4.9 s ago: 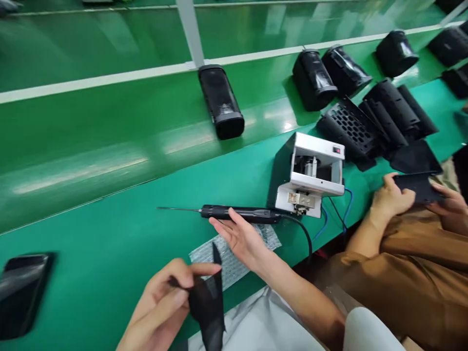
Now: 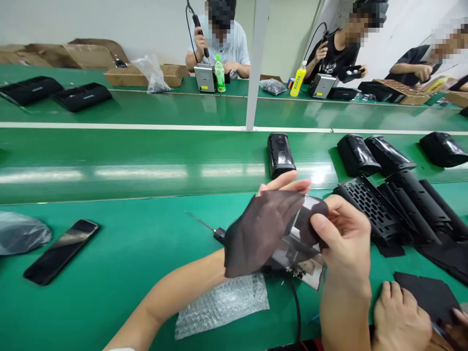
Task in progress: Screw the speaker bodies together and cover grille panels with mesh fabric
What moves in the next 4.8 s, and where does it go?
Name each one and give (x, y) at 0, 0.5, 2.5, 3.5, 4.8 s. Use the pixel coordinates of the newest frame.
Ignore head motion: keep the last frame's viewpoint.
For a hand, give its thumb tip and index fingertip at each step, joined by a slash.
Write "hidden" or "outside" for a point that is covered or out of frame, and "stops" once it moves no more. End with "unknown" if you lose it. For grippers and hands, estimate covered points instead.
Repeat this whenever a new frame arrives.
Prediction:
black mesh fabric piece: (267, 229) (275, 218) (307, 221) (262, 231) (281, 220)
left hand: (267, 184)/(294, 176) (220, 169)/(281, 172) (263, 208)/(278, 199) (251, 187)/(288, 184) (247, 184)/(293, 195)
right hand: (306, 214)/(311, 222) (322, 205)/(328, 199) (326, 208)/(329, 205) unknown

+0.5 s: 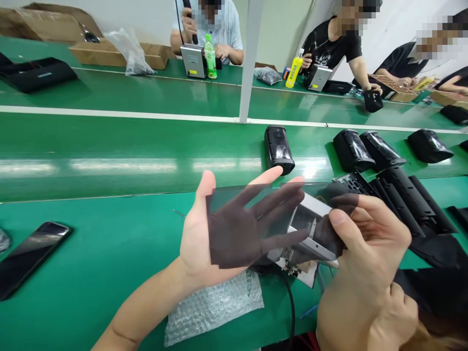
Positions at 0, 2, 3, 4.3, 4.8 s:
black mesh fabric piece: (274, 224) (306, 223) (258, 236) (280, 224) (279, 202)
left hand: (209, 168)/(283, 171) (258, 208)/(275, 198) (245, 186)/(288, 184) (242, 184)/(293, 196) (264, 200)/(288, 210)

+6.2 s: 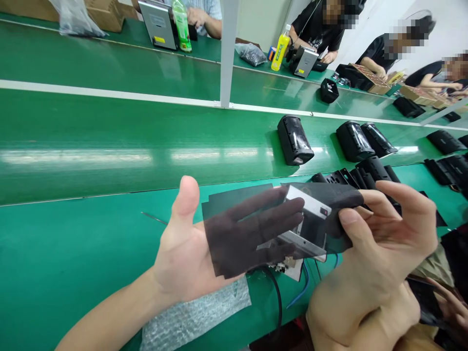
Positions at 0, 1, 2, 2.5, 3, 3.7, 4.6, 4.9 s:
black mesh fabric piece: (278, 224) (281, 222) (283, 228) (293, 231) (210, 293) (187, 294) (201, 303) (187, 290)
left hand: (181, 173)/(284, 190) (248, 207)/(282, 196) (243, 205)/(278, 203) (239, 206)/(284, 204) (180, 277)/(187, 278) (156, 291)/(164, 270) (170, 291)/(173, 265) (165, 309)/(165, 278)
right hand: (336, 205)/(382, 183) (345, 208)/(384, 186) (355, 211)/(384, 197) (367, 210)/(396, 199) (235, 280)/(235, 264) (224, 284)/(228, 266) outside outside

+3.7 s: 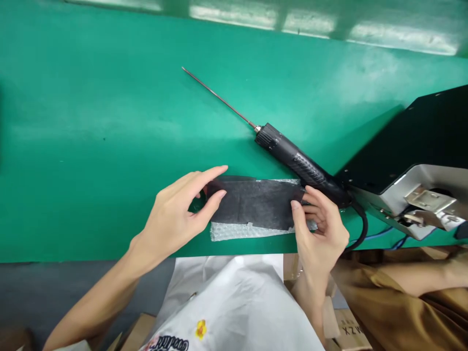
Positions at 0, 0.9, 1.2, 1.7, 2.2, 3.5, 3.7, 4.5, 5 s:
black mesh fabric piece: (256, 203) (281, 220) (257, 200) (249, 206) (260, 211) (268, 214) (272, 216) (270, 227) (275, 227)
left hand: (220, 190)/(227, 171) (245, 199)/(248, 170) (234, 211)/(228, 179) (230, 221)/(245, 184) (241, 206)/(258, 181) (248, 197)/(243, 201) (247, 202)/(250, 204) (248, 218)/(249, 192) (256, 230)/(260, 199)
right hand: (295, 203)/(307, 189) (254, 272)/(233, 263) (233, 262)/(227, 249) (290, 217)/(298, 200) (293, 207)/(304, 188) (303, 210)/(319, 196) (307, 213)/(323, 201) (315, 217)/(329, 205) (312, 215)/(327, 203)

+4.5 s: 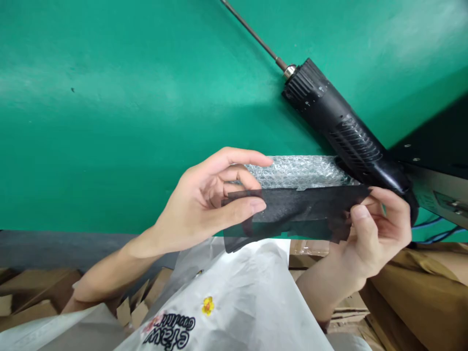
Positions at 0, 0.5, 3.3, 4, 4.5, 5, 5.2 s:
black mesh fabric piece: (292, 214) (300, 215) (286, 197) (284, 192) (282, 188) (280, 184) (275, 186)
left hand: (267, 204)/(270, 169) (281, 221)/(292, 180) (237, 191)/(247, 174) (234, 183)/(245, 180) (238, 206)/(253, 211) (228, 202)/(230, 155) (236, 192)/(238, 160)
right hand: (350, 204)/(376, 191) (345, 201)/(373, 188) (328, 188)/(342, 177) (333, 188)/(344, 181) unknown

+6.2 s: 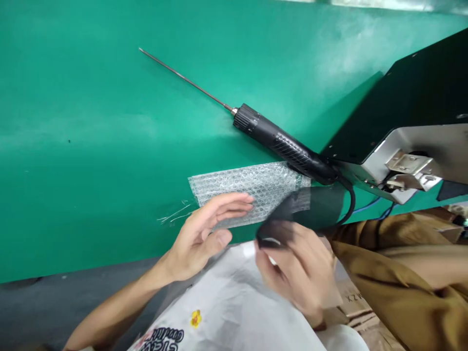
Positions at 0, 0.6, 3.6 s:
black mesh fabric piece: (248, 197) (249, 200) outside
left hand: (233, 232)/(249, 197) (216, 204)/(212, 177) unknown

